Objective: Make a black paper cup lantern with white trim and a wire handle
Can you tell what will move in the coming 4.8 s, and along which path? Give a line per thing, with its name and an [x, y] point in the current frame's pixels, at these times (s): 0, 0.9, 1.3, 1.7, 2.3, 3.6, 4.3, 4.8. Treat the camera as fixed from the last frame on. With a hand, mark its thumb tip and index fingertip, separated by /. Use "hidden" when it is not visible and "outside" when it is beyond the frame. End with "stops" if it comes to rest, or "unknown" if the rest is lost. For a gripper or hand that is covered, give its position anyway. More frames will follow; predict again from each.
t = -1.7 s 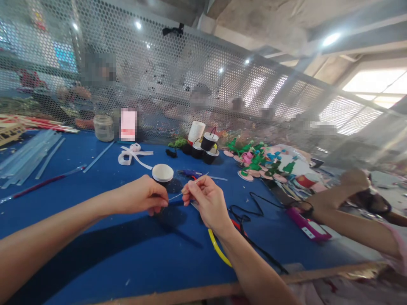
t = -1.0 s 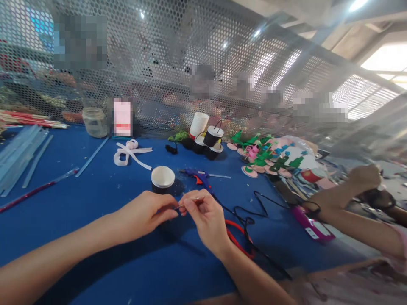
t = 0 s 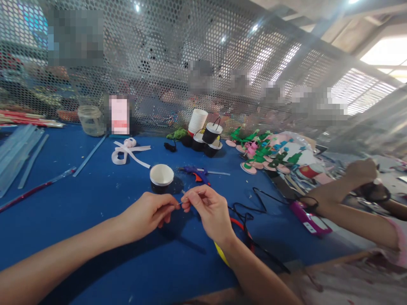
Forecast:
thin silver wire: [181, 203] [181, 201] [179, 200] [164, 174] [166, 165] [172, 165] [168, 172] [156, 184]
blue-handled pliers: [177, 236] [177, 236] [177, 236] [173, 231] [189, 174] [192, 181] [188, 185] [188, 186]
left hand: [173, 206]/[178, 214] [174, 206]/[176, 216] [179, 201]/[174, 211] [163, 174]/[164, 180] [172, 171]/[170, 170] [171, 167]/[174, 174] [174, 168]/[174, 180] [175, 169]/[173, 179]
right hand: [188, 192]/[186, 198] [186, 194]/[185, 201] [182, 199]/[181, 202] [173, 248]/[177, 232] [199, 182]/[197, 193] [187, 189]/[186, 167] [182, 192]/[179, 176] [182, 193]/[178, 177]

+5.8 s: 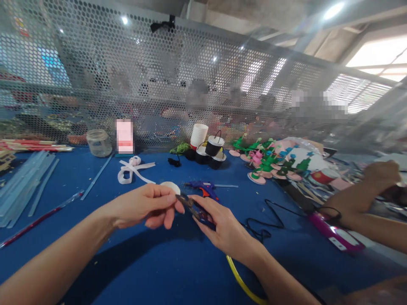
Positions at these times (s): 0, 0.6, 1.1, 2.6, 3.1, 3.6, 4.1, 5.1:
thin silver wire: [175, 196] [178, 193] [178, 191] [177, 189] [175, 208] [177, 191] [179, 196] [177, 191]
left hand: [180, 197]/[181, 211] [180, 195]/[183, 208] [178, 194]/[177, 209] [176, 196]/[177, 206] [182, 210]/[179, 225] [179, 195]/[177, 212] [183, 194]/[183, 204] [177, 196]/[176, 210]

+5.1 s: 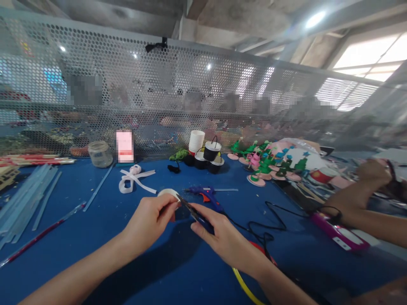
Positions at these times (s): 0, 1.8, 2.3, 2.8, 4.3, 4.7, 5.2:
thin silver wire: [177, 198] [136, 172] [138, 172] [140, 176] [151, 183] [156, 183] [157, 184]
blue-handled pliers: [195, 214] [171, 168] [170, 171] [172, 175] [175, 178] stops
left hand: [177, 203]/[177, 217] [141, 167]/[144, 168] [142, 166]/[146, 168] [141, 165]/[144, 166] [152, 172]/[152, 176] [161, 187]/[156, 183] [161, 183]/[155, 181]
right hand: [191, 224]/[184, 203] [172, 170]/[173, 166] [170, 173]/[170, 169] [171, 178]/[172, 170] [168, 215]/[164, 216] [168, 215]/[166, 219] [167, 212]/[166, 214]

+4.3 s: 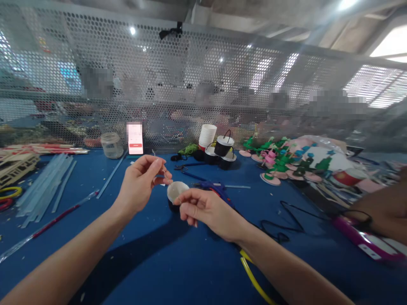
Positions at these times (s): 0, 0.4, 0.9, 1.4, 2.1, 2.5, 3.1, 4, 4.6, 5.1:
thin silver wire: [163, 172] [169, 172] [169, 173] [167, 170] [169, 167] [168, 167] [167, 167] [168, 167] [170, 169] [174, 176]
left hand: [165, 160]/[164, 164] [174, 175]/[169, 172] [174, 172]/[167, 169] [170, 168]/[164, 166] [190, 188]/[182, 184] [190, 189]/[182, 186] [188, 189]/[182, 185] [188, 187]/[182, 188] [181, 178]/[180, 178] [177, 172]/[177, 175]
right hand: [180, 205]/[176, 205] [181, 204]/[178, 208] [179, 202]/[177, 203] [183, 198]/[180, 203] [188, 197]/[189, 211] [188, 199]/[189, 212] [185, 202]/[186, 215] [189, 200]/[193, 213] [185, 198]/[184, 207] [183, 199]/[179, 203]

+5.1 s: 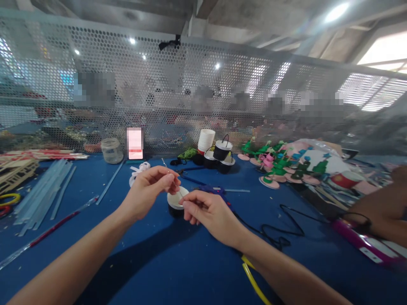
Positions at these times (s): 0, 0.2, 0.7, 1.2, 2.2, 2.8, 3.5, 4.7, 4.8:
thin silver wire: [175, 180] [175, 182] [175, 182] [174, 179] [172, 179] [169, 179] [166, 181] [155, 171] [154, 172]
left hand: [178, 176]/[177, 180] [177, 176]/[175, 177] [177, 178]/[177, 178] [178, 179]/[174, 180] [175, 176]/[172, 177] [172, 175]/[172, 173] [172, 176]/[174, 174] [163, 160]/[165, 167] [160, 159]/[163, 166]
right hand: [183, 203]/[180, 207] [183, 206]/[179, 211] [183, 205]/[180, 211] [184, 201]/[178, 208] [182, 209]/[179, 210] [181, 209]/[179, 212] [184, 206]/[184, 209] [180, 171]/[178, 176] [180, 159]/[179, 158]

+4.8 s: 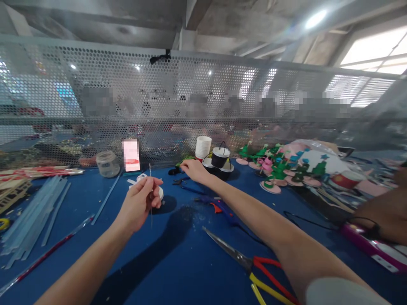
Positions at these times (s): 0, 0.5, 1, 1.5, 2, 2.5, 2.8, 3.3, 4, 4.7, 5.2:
thin silver wire: [151, 191] [147, 187] [163, 196] [170, 198] [172, 204] [186, 205] [178, 200] [176, 200] [185, 203] [181, 204] [180, 202]
black yarn bundle: [174, 171] [172, 167] [184, 187] [193, 206] [178, 239] [178, 240] [177, 232] [178, 234] [179, 237] [169, 237] [170, 235]
blue hot glue gun: [216, 204] [216, 204] [216, 204] [216, 204] [216, 204] [216, 204] [216, 204] [216, 204] [221, 189] [229, 200] [231, 214]
left hand: [157, 177]/[160, 184] [153, 175]/[156, 181] [180, 203]/[175, 201] [186, 211]/[177, 213] [184, 204]/[175, 209] [189, 208]/[191, 221] [189, 206]/[185, 218] [187, 205]/[183, 218] [187, 202]/[191, 219] [187, 205]/[190, 215] [186, 204]/[189, 214]
right hand: [179, 171]/[178, 170] [170, 167]/[170, 163] [183, 180]/[184, 187] [188, 203]/[185, 204] [184, 222]/[184, 226] [185, 226]/[187, 232] [192, 212]/[191, 213] [214, 184]/[212, 197] [227, 201]/[225, 194] [223, 215]/[216, 215] [218, 218]/[223, 228]

